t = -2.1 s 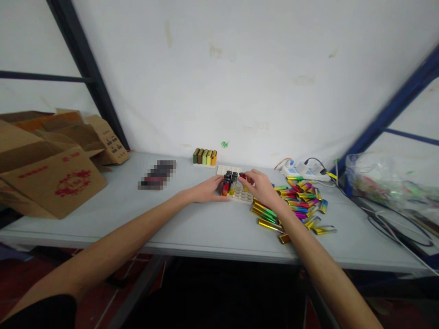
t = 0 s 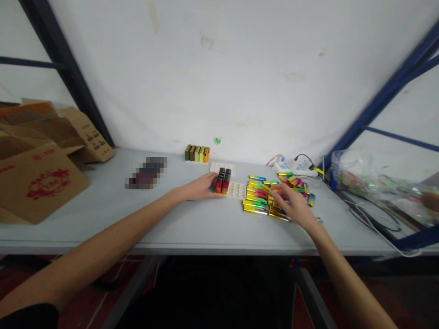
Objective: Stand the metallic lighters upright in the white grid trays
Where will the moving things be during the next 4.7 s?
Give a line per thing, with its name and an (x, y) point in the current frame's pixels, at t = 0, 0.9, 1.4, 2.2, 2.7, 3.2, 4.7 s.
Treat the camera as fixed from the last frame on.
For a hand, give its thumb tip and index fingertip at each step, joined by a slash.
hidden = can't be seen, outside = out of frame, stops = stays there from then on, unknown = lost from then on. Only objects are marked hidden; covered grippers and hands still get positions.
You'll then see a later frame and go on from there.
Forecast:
magenta and gold lighter: (273, 194) (247, 172) (244, 175) (237, 174) (234, 176) stops
right hand: (271, 193)/(270, 193) (244, 162)/(246, 177) (243, 165)/(240, 179) (233, 172)/(236, 174) (231, 177)/(232, 176) (256, 176)/(255, 177) (246, 173)/(244, 177)

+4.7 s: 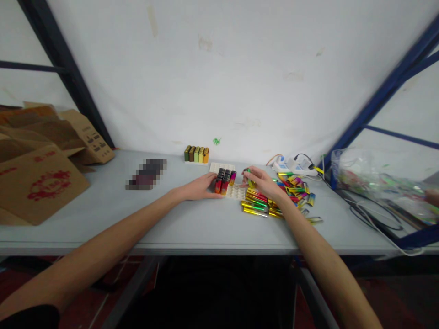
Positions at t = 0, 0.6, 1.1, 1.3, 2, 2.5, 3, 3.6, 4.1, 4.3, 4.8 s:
green and gold lighter: (247, 174) (249, 175) (248, 174) (245, 176) (243, 174) (235, 181) stops
green and gold lighter: hidden hidden hidden hidden hidden hidden hidden hidden (272, 181) (267, 176) (260, 172)
right hand: (245, 173)/(244, 177) (242, 173)/(250, 182) (239, 171)/(246, 182) (237, 174)/(245, 184) (237, 173)/(242, 181) (232, 178)/(241, 186) (230, 182)/(236, 185) (276, 182)/(272, 180) (269, 183)/(270, 182) (269, 177)/(269, 178) (262, 164)/(261, 169)

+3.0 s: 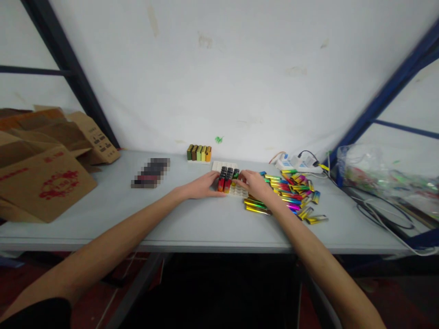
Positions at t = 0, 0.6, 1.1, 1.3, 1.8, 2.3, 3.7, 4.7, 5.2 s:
green and gold lighter: hidden hidden (275, 179) (270, 174) (263, 169) (259, 165) (237, 181) stops
right hand: (233, 180)/(239, 183) (279, 180)/(275, 178) (272, 180)/(273, 180) (273, 175)/(272, 176) (265, 162)/(264, 166) (253, 163)/(253, 171) (235, 178)/(241, 184) (259, 181)/(260, 180) unknown

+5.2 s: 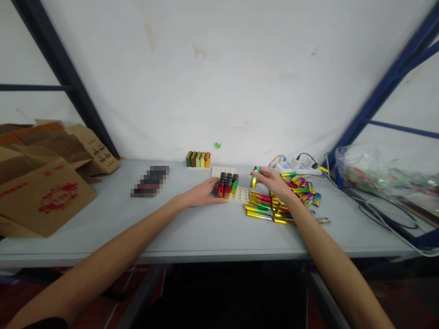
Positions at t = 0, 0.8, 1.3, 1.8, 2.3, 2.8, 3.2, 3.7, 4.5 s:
green and gold lighter: (259, 182) (252, 176) (250, 174) (242, 184) (235, 187) stops
red and gold lighter: hidden hidden hidden hidden hidden hidden (257, 192) (255, 179) (258, 172)

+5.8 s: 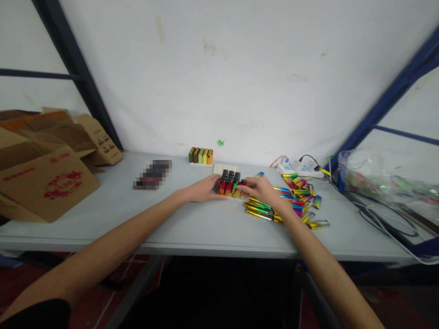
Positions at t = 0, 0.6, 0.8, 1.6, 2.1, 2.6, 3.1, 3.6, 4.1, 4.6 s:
blue and gold lighter: (260, 175) (260, 175) (259, 177) (256, 184) (256, 184) hidden hidden hidden hidden hidden
blue and gold lighter: hidden hidden hidden (280, 190) (273, 177) (257, 178) (252, 179) (254, 179) (250, 177) (242, 178)
right hand: (237, 187)/(245, 193) (236, 183)/(243, 191) (257, 173)/(254, 171) (279, 192)/(280, 190) (273, 181)/(273, 182) (261, 169)/(257, 170) (248, 171)/(243, 176) (251, 169)/(255, 182) (248, 168)/(242, 178) (240, 174)/(243, 175)

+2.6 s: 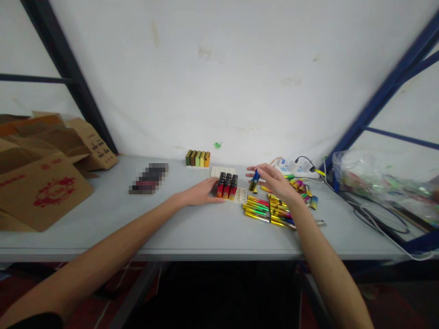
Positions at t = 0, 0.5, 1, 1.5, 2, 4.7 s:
blue and gold lighter: (254, 180) (249, 182) (252, 181) (247, 180) (240, 180) (238, 180)
right hand: (258, 171)/(255, 172) (246, 173)/(241, 179) (249, 172)/(253, 185) (246, 170)/(240, 180) (238, 177)/(241, 177) unknown

